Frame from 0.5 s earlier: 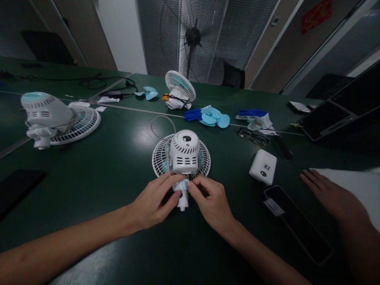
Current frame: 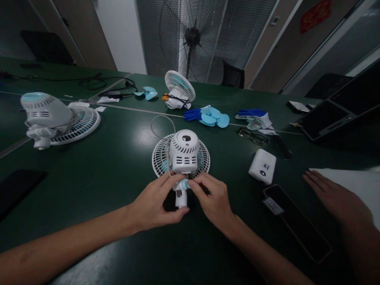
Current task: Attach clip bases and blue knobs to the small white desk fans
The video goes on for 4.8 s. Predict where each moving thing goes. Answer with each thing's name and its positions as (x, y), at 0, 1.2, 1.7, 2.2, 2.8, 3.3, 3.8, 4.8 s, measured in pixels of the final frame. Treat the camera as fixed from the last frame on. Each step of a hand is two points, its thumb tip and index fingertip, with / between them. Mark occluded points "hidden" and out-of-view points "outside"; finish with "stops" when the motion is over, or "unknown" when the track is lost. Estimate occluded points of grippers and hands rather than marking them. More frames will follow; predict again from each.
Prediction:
small white fan with dark hole in motor cap: (183, 154) (139, 105) stops
small white fan with blue dial: (57, 120) (57, 120) (57, 119) (57, 119) (93, 137) (173, 154) (195, 155) (195, 155)
white clip base bracket: (180, 196) (150, 115) stops
small blue screw knob: (185, 184) (151, 110) stops
white clip base bracket: (41, 139) hidden hidden (56, 150) (88, 170) (163, 187) (172, 194) (177, 192)
small white screw knob: hidden hidden hidden (81, 138) (108, 163) hidden hidden (188, 199)
left hand: (185, 207)/(187, 180) (80, 143)/(66, 127) unknown
right hand: (190, 182)/(193, 191) (191, 189)/(189, 201) (191, 191)/(189, 202) (190, 192)/(189, 203) (188, 191)/(188, 202) (180, 205)/(176, 192) (184, 200)/(181, 190) (203, 196)/(202, 197)

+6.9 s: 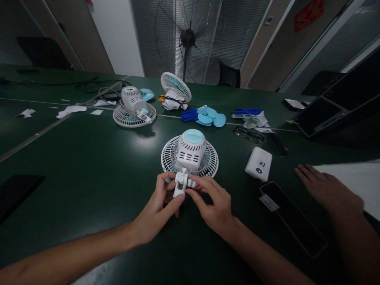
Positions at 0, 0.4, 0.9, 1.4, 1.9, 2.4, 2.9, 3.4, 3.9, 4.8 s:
left hand: (182, 195)/(178, 180) (177, 185)/(176, 175) (183, 191)/(189, 180) stops
right hand: (192, 189)/(188, 177) (192, 187)/(188, 175) (193, 184)/(193, 190) (192, 184)/(191, 188) (193, 186)/(189, 181) (193, 188)/(188, 181) (197, 191)/(187, 185) (194, 183)/(194, 194) (192, 182)/(190, 196) (194, 188)/(192, 184)

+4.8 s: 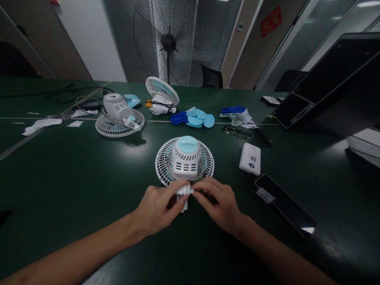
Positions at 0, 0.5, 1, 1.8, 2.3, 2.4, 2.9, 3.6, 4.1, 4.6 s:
right hand: (195, 194)/(192, 191) (195, 197)/(192, 188) (193, 187)/(194, 196) (190, 185)/(191, 200) (195, 193)/(191, 186) (194, 194)/(191, 188) (196, 196)/(191, 192) (199, 195)/(191, 191) (195, 194)/(190, 190) (192, 190)/(193, 196)

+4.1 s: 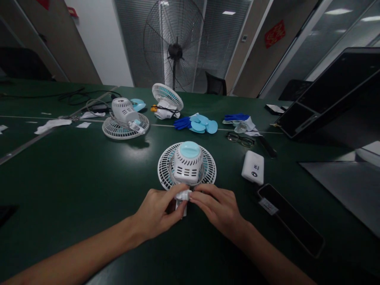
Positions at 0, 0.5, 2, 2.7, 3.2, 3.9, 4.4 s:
right hand: (196, 200)/(191, 195) (193, 195)/(194, 202) (192, 191)/(192, 207) (193, 203)/(191, 190) (194, 203)/(190, 193) (194, 192)/(195, 204) (193, 195)/(192, 205)

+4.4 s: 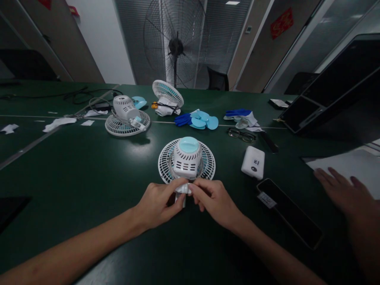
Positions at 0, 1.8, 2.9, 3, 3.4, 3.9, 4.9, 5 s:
small white fan with dark hole in motor cap: (126, 116) (126, 116) (127, 114) (127, 114) (148, 140) (195, 171) stops
white clip base bracket: (138, 124) (138, 124) (138, 124) (138, 124) (138, 124) (219, 171) (210, 249) (208, 249)
small blue screw knob: (138, 120) (138, 120) (138, 120) (138, 120) (138, 120) (138, 120) (144, 150) (144, 153)
white clip base bracket: (181, 195) hidden (31, 164) stops
left hand: (181, 197)/(187, 183) (88, 134)/(80, 123) (143, 123)/(141, 122) (144, 125)/(142, 125) (146, 162)/(151, 162) (148, 169)/(155, 160) (165, 139)/(172, 134) (163, 142)/(170, 138)
right hand: (190, 188)/(190, 198) (194, 181)/(196, 192) (197, 179)/(197, 191) (197, 179)/(197, 191) (199, 176)/(194, 176) (218, 169)/(213, 161) (264, 190)/(268, 184) (290, 188)/(301, 186)

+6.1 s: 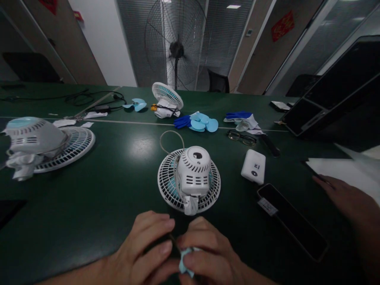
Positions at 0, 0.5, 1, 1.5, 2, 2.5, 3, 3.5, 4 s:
white clip base bracket: (180, 253) (195, 240) (168, 225) (172, 232) (169, 225) (169, 213) (171, 211) (178, 220) (186, 222)
small blue screw knob: (187, 262) (216, 195) (202, 205) (197, 209) (198, 209) (198, 211) (191, 209) (191, 207) (204, 214)
left hand: (167, 260)/(179, 253) (190, 260)/(197, 252) (172, 254)/(172, 237) (168, 252)/(177, 241) (159, 247)/(175, 236) (161, 234)/(178, 224) (167, 218)/(166, 200) (172, 216)/(176, 211) (181, 215)/(182, 209)
right hand: (190, 273)/(187, 263) (217, 197)/(213, 189) (199, 211)/(198, 200) (197, 214)/(193, 204) (197, 215)/(193, 205) (195, 216)/(193, 206) (192, 213)/(190, 207) (197, 214)/(190, 205) (205, 217)/(199, 209)

